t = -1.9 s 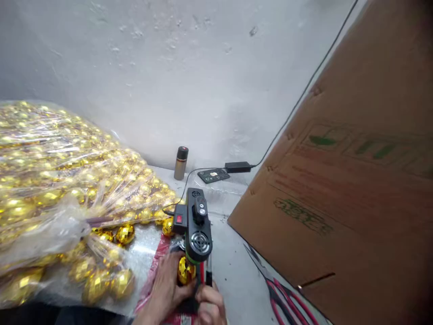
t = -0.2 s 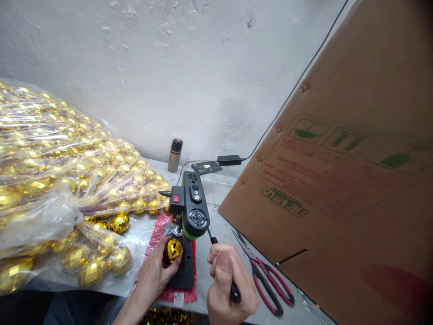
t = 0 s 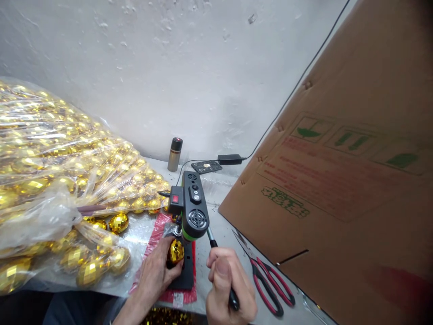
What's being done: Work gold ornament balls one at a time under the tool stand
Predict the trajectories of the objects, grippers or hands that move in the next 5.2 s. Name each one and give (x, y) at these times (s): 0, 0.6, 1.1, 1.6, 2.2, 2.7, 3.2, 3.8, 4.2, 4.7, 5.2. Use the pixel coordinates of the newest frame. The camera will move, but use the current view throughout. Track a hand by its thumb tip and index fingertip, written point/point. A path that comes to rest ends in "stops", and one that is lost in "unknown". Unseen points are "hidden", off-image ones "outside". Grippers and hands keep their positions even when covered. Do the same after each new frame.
gold faceted ornament ball: hidden hidden hidden hidden hidden hidden (161, 215) (175, 248) (178, 253) stops
drill press lever with black grip: (214, 245) (210, 254) (209, 255) (209, 255) (209, 253) (210, 251) (211, 249) (214, 242) (212, 247) (209, 253) (209, 254)
left hand: (176, 259)/(176, 240) (180, 263)/(180, 247) (181, 263)/(181, 247) (182, 263)/(181, 245) (181, 261)/(180, 242) (159, 231)/(159, 218) (165, 214)/(162, 210) (177, 253)/(172, 235) (182, 260)/(177, 241) stops
right hand: (218, 258)/(207, 281) (216, 280)/(197, 292) (218, 285)/(198, 296) (219, 287)/(197, 294) (213, 271)/(198, 287) unknown

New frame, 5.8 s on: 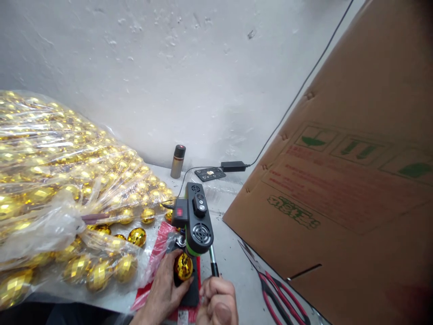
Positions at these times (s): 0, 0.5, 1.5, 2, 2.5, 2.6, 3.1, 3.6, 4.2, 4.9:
gold faceted ornament ball: (137, 237) (137, 237) (147, 236) (170, 257) (183, 260) (181, 259) (185, 268) stops
drill press lever with black grip: (214, 269) (208, 271) (217, 264) (221, 253) (222, 256) (221, 257) (221, 260) (216, 267) stops
left hand: (186, 275)/(182, 254) (187, 275)/(182, 254) (154, 233)/(148, 230) (174, 254)/(169, 241) (184, 268)/(178, 245) (183, 267)/(178, 245) (184, 277)/(184, 253) (185, 278)/(183, 259) stops
right hand: (217, 301)/(202, 311) (212, 308)/(194, 310) (220, 279)/(210, 308) (227, 260)/(216, 288) (225, 267)/(212, 288) (225, 268)/(211, 289) (224, 273)/(212, 300) (223, 296)/(203, 315) (222, 299)/(204, 313) (218, 303)/(199, 311)

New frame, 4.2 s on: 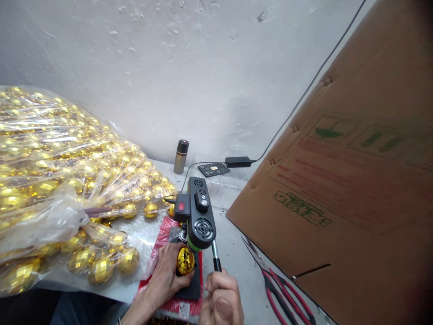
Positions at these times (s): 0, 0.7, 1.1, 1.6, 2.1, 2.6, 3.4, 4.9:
gold faceted ornament ball: (185, 261) (186, 260) (185, 260) (172, 309) hidden hidden hidden hidden
gold faceted ornament ball: (129, 261) (129, 261) (129, 261) (129, 261) (127, 259) (147, 244) (179, 258) (185, 260)
drill press lever with black grip: (217, 265) (216, 264) (214, 266) (220, 257) (219, 258) (219, 259) (221, 255) (218, 264)
left hand: (187, 271)/(186, 254) (187, 271)/(187, 251) (187, 270)/(187, 248) (153, 260)/(158, 240) (121, 265)/(133, 250) (150, 245)/(151, 233) (182, 265)/(178, 244) (188, 270)/(186, 250)
right hand: (224, 295)/(205, 307) (220, 298)/(201, 305) (222, 289)/(203, 305) (221, 270)/(212, 292) (217, 273)/(210, 297) (219, 274)/(209, 298) (223, 269)/(211, 294) (223, 293)/(205, 308)

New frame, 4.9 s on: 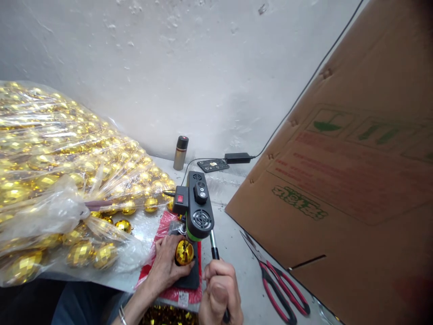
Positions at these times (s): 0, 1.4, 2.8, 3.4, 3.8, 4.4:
gold faceted ornament ball: hidden hidden (152, 221) (176, 245) (181, 248) (184, 253)
drill press lever with black grip: (216, 254) (216, 254) (218, 243) (219, 243) (218, 244) (215, 253)
left hand: (188, 262)/(186, 244) (188, 264)/(186, 242) (152, 209)/(157, 209) (181, 252)/(177, 232) (183, 257)/(183, 236) (187, 263)/(186, 244)
right hand: (220, 281)/(203, 294) (217, 276)/(204, 290) (221, 255)/(211, 280) (221, 256)/(212, 283) (219, 259)/(209, 279) (222, 275)/(205, 295)

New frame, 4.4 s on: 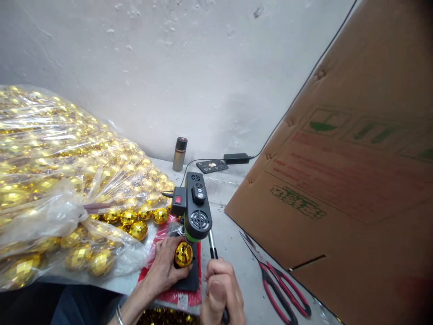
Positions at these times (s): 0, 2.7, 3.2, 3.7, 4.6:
gold faceted ornament ball: (183, 255) (188, 304) hidden hidden hidden
gold faceted ornament ball: (139, 231) (139, 231) (143, 232) (156, 239) (178, 251)
left hand: (187, 265)/(186, 246) (181, 302)/(187, 279) (144, 226)/(147, 223) unknown

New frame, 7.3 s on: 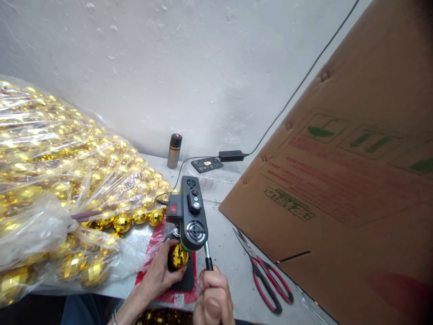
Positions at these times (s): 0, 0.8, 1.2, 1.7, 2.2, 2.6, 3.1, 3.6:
gold faceted ornament ball: (179, 256) (179, 255) (179, 253) (180, 252) outside hidden hidden hidden
drill press lever with black grip: (209, 264) (209, 263) (207, 261) (208, 262) (211, 257) stops
left hand: (181, 267)/(179, 244) (181, 265)/(179, 243) (181, 264)/(179, 243) (182, 261)/(179, 242) outside/(164, 314) (153, 238)/(157, 228) (164, 222)/(162, 211) unknown
right hand: (217, 295)/(197, 309) (214, 295)/(197, 303) (208, 294)/(193, 299) (211, 286)/(197, 296) (215, 273)/(203, 298) (215, 271)/(203, 292) (214, 271)/(204, 297) (218, 264)/(207, 291)

